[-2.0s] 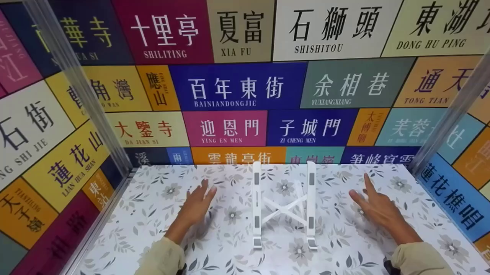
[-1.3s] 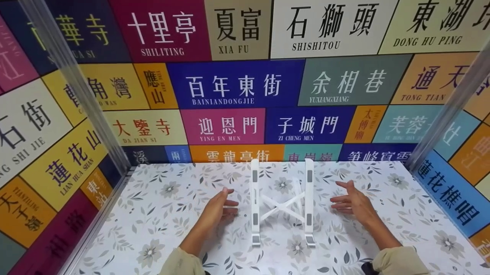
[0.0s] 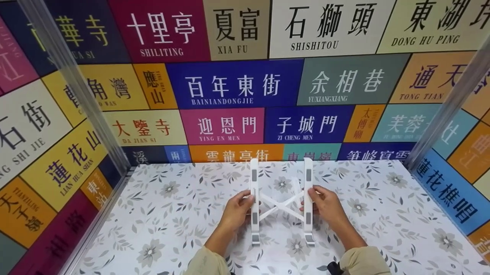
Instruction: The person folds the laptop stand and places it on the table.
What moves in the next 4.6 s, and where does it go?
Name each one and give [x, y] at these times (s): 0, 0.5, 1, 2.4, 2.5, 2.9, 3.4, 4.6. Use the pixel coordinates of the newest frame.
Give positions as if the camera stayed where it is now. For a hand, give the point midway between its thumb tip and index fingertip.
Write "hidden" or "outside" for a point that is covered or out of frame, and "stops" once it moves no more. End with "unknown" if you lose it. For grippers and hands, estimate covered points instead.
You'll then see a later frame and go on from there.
left hand: [260, 191] [261, 191] [262, 192] [277, 194] [279, 194] [282, 195] [283, 196] [287, 215]
right hand: [311, 185] [311, 189] [310, 189] [292, 192] [291, 192] [288, 193] [288, 194] [286, 158]

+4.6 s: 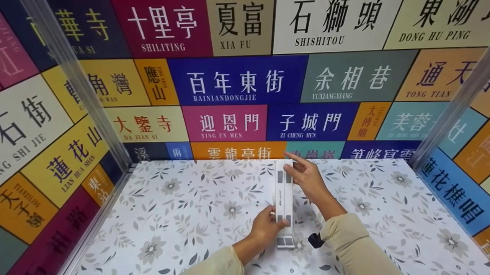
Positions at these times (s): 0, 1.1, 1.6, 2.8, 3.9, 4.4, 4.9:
left hand: [290, 214] [285, 216] [280, 214] [268, 226] [266, 232] [259, 223] [257, 204]
right hand: [289, 156] [288, 160] [295, 164] [300, 182] [301, 200] [309, 214] [308, 225]

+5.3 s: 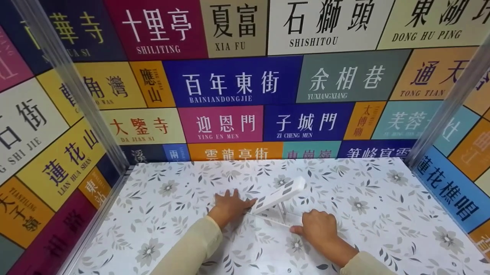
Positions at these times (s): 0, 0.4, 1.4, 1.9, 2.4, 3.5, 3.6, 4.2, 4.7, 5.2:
white folding laptop stand: [279, 205] [281, 206] [284, 207] [283, 209] [282, 213] stops
left hand: [256, 200] [260, 198] [277, 193] [279, 190] [279, 190] [286, 188] [285, 188] [275, 206] [282, 212] [281, 207]
right hand: [305, 225] [308, 219] [313, 220] [309, 224] [298, 233] [284, 242] [284, 243] [293, 207] [287, 210] [287, 204]

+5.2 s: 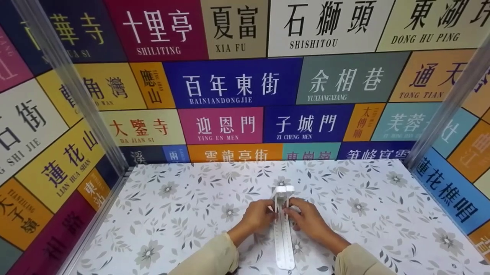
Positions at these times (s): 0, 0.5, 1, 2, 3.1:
left hand: [281, 209] [281, 202] [280, 199] [285, 229] unknown
right hand: [287, 205] [289, 202] [291, 195] [293, 228] unknown

